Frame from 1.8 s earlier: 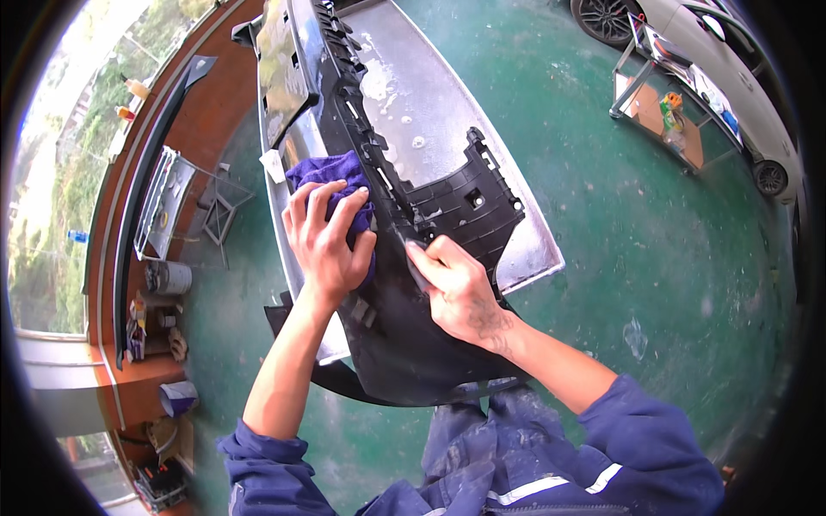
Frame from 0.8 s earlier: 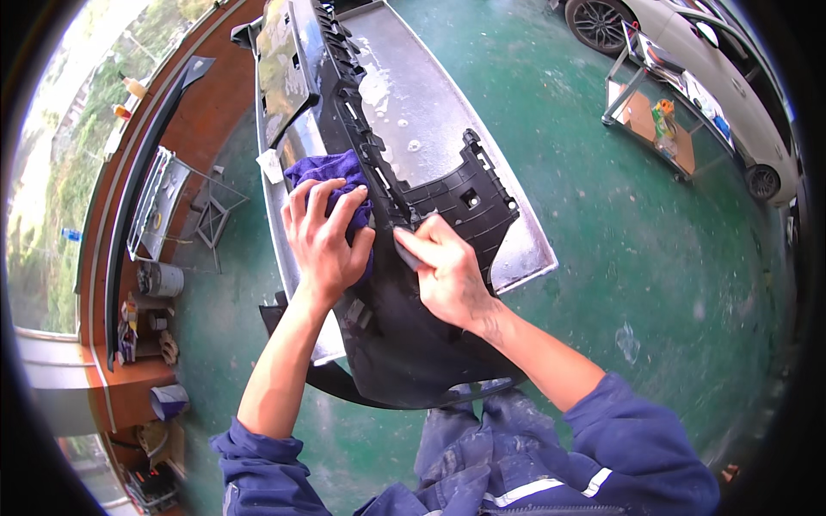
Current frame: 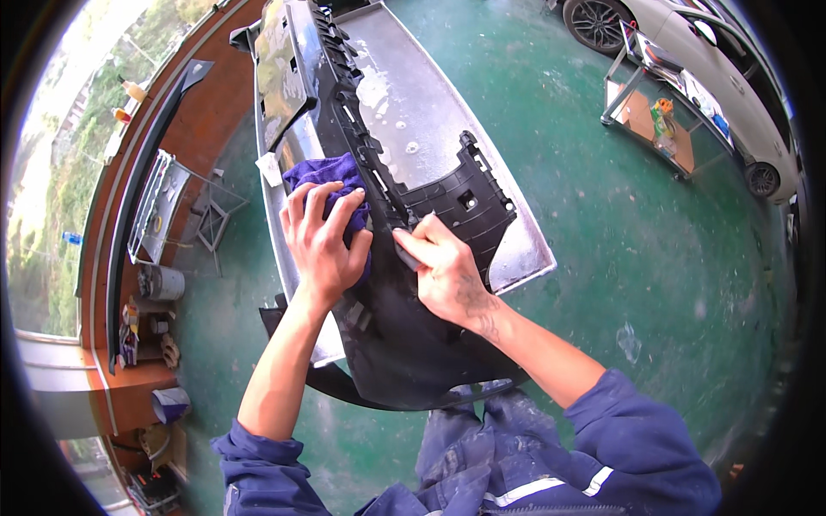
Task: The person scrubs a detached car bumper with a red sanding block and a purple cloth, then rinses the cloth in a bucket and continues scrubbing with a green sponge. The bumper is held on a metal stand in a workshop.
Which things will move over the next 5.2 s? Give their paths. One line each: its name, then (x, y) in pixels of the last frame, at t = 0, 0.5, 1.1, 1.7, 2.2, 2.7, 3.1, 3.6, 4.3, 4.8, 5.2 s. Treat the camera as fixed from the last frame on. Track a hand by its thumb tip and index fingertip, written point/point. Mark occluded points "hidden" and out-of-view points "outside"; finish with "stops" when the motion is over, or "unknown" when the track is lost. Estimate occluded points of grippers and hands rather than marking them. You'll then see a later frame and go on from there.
purple cloth: (329, 192) (330, 192) (330, 193) (331, 186) (406, 305) (354, 296) (360, 241) (352, 247) (354, 250) (359, 244) (362, 243)
red sanding block: (409, 254) (407, 252) (411, 266) (451, 286) (531, 336) (463, 311) (445, 328) (420, 313) (426, 299) (433, 285) (431, 288)
left hand: (356, 232)/(357, 194) (354, 233)/(357, 194) (353, 233)/(356, 195) (356, 220)/(365, 180) (447, 353)/(450, 334) (367, 315)/(374, 276) (375, 282)/(385, 235) (376, 298)/(384, 248) (379, 300)/(384, 249) (386, 294)/(387, 242) (378, 291)/(384, 239)
right hand: (423, 257)/(395, 231) (421, 254)/(392, 229) (424, 269)/(399, 246) (466, 291)/(437, 278) (532, 342)/(539, 318) (453, 318)/(471, 284) (444, 332)/(449, 313) (436, 321)/(421, 288) (427, 308)/(421, 276) (430, 282)/(431, 270) (431, 282)/(437, 276)

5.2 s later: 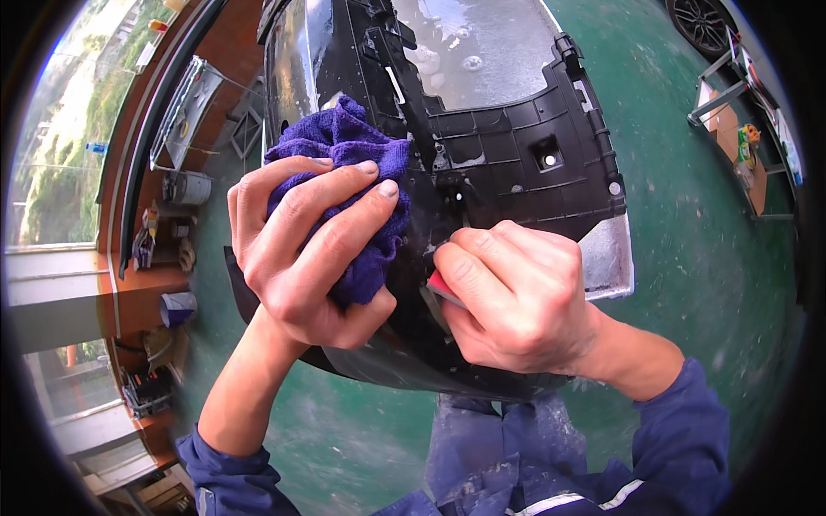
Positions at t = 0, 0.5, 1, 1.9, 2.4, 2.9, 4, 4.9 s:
purple cloth: (341, 187) (342, 187) (343, 187) (345, 205) (342, 202) (350, 202) (348, 202) (359, 192)
red sanding block: (445, 286) (455, 281) (507, 271) (480, 319) (444, 298) (459, 339) (446, 297) (430, 291)
right hand: (448, 274)/(460, 271) (465, 276)/(455, 257) (479, 262)/(476, 240) (452, 321)/(468, 301) (433, 298)/(447, 281) (453, 334)/(454, 320) (446, 295)/(441, 283) (434, 297)/(430, 287)

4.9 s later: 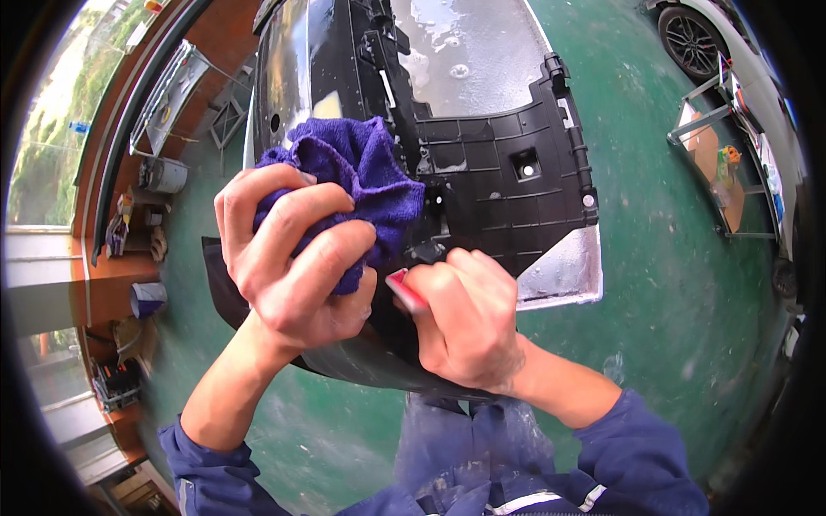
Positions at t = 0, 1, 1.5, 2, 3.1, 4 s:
red sanding block: (408, 290) (433, 290) (450, 338) (441, 325) (449, 335) (444, 322)
left hand: (359, 261)/(357, 231) (369, 271)/(354, 190) (383, 278)/(360, 192) (372, 274)/(350, 195) (370, 277)/(354, 180) (367, 278)/(351, 180)
right hand: (411, 296)/(408, 286) (438, 291)/(429, 295) (447, 334)/(447, 344) (442, 318)/(435, 323) (453, 328)/(448, 328) (446, 316)/(435, 314)

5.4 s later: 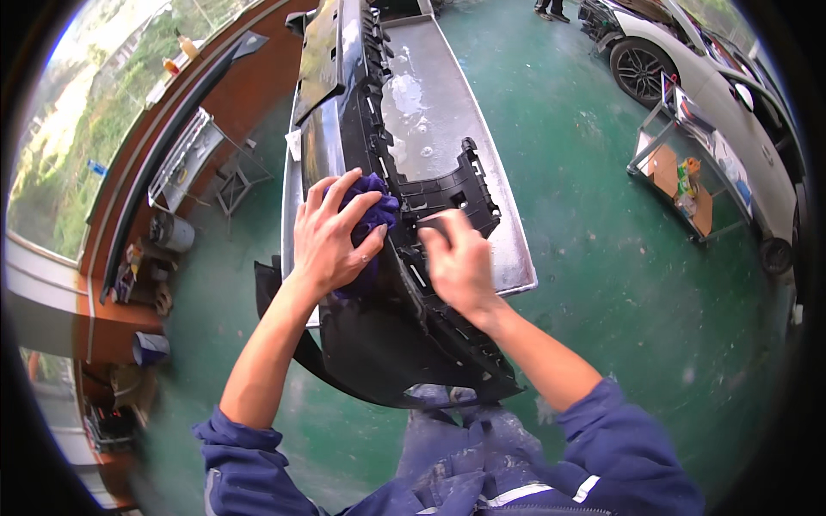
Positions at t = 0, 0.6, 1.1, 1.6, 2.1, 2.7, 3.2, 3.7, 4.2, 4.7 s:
purple cloth: (366, 222) (438, 365) (377, 238) (361, 233) (358, 226) (356, 224) (381, 216) (372, 222) (366, 228) (361, 231)
red sanding block: (432, 226) (518, 367) (418, 320) (405, 315) (377, 289) (381, 309) (388, 284) (390, 307) (386, 296) (399, 300)
left hand: (376, 230)/(374, 197) (444, 384)/(452, 366) (382, 255)/(407, 226) (358, 252)/(385, 201) (337, 256)/(365, 198) (333, 260)/(358, 207) (325, 244)/(357, 198) (332, 246)/(361, 198) (335, 252)/(363, 203) (345, 260)/(372, 215)
right hand: (428, 237)/(434, 230) (516, 359)/(515, 338) (411, 336)/(443, 298) (398, 313)/(413, 291) (378, 306)/(396, 274) (376, 323)/(401, 283) (345, 277)/(361, 271) (353, 294)/(358, 293) (385, 304)/(395, 276) (399, 308)/(404, 278)

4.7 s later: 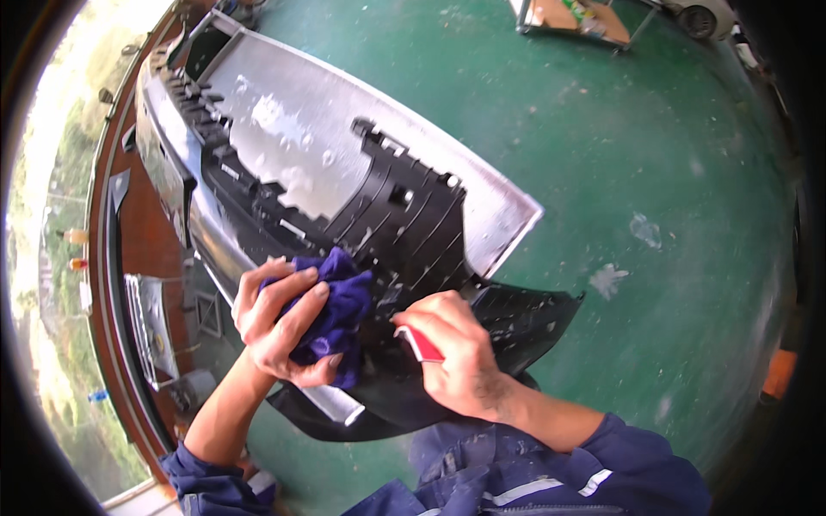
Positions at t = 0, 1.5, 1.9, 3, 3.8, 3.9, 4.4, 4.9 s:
purple cloth: (327, 313) (329, 313) (330, 316) (348, 292) (328, 295) (326, 302) (329, 291) (331, 291)
red sanding block: (421, 343) (462, 362) (436, 357) (419, 343) (389, 337) (418, 344) (406, 339) (403, 334)
left hand: (338, 351)/(323, 290) (343, 357)/(328, 295) (339, 366)/(319, 302) (368, 344)/(377, 313) (329, 320)/(337, 278) (328, 321)/(335, 280) (337, 323)/(340, 286) (336, 319)/(340, 282)
right hand: (426, 348)/(407, 322) (451, 367)/(454, 336) (442, 376)/(424, 334) (411, 352)/(406, 346) (395, 333)/(380, 318) (405, 337)/(391, 321) (402, 333)/(383, 320) (399, 326)/(382, 316)

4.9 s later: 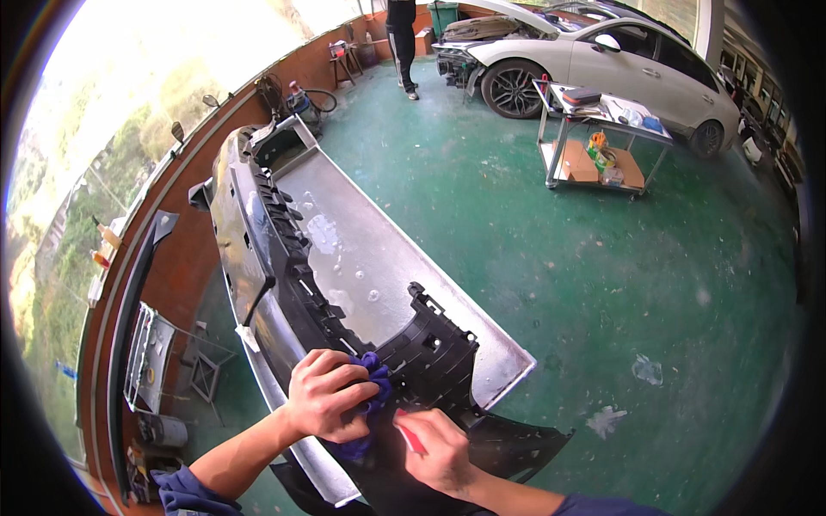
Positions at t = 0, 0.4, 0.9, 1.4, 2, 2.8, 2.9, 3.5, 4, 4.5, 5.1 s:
red sanding block: (412, 437) (416, 435) (460, 430) (444, 448) (423, 446) (452, 436) (442, 445) (430, 448) (428, 452) (424, 447) (435, 448)
right hand: (409, 432)/(399, 421) (404, 427)/(397, 417) (441, 428)/(433, 413) (425, 448)/(437, 430) (420, 450)/(407, 426) (428, 440)/(427, 418) (434, 448)/(428, 423) (431, 452)/(419, 431) (431, 456)/(417, 432) (431, 460)/(412, 430) (435, 452)/(417, 430)

